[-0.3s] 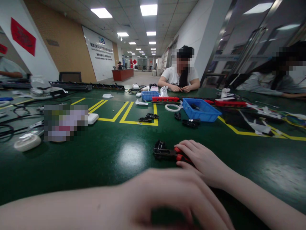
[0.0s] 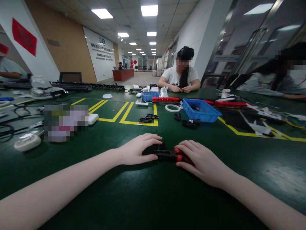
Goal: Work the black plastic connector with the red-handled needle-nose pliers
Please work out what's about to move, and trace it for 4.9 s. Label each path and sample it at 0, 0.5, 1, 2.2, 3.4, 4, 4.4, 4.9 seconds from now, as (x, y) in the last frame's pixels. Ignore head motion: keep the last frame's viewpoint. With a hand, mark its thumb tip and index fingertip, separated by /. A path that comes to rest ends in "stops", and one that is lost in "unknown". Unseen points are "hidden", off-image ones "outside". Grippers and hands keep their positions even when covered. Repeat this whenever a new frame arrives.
red-handled needle-nose pliers: (177, 155) (178, 157) (178, 155) (182, 147) (190, 152) (191, 150) (187, 157) (186, 156)
left hand: (157, 157)/(164, 146) (157, 162)/(161, 154) (159, 161)/(160, 153) (158, 160)/(151, 151) (156, 160)/(161, 152) (156, 157)/(163, 150) (155, 157)/(160, 152) (155, 157)/(160, 153)
right hand: (176, 162)/(174, 151) (177, 163)/(176, 154) (177, 162)/(176, 151) (180, 152)/(181, 143) (192, 162)/(193, 152) (198, 159)/(194, 141) (194, 164)/(190, 148) (193, 163)/(188, 148)

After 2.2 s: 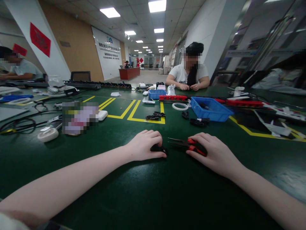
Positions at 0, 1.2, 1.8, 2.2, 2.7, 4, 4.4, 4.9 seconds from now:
red-handled needle-nose pliers: (190, 146) (198, 151) (200, 149) (196, 155) stops
left hand: (166, 157)/(159, 148) (164, 156)/(168, 149) (164, 154)/(171, 147) (163, 154)/(168, 149) stops
right hand: (188, 150)/(189, 142) (201, 161)/(201, 151) (207, 157)/(203, 140) (203, 163)/(199, 146) stops

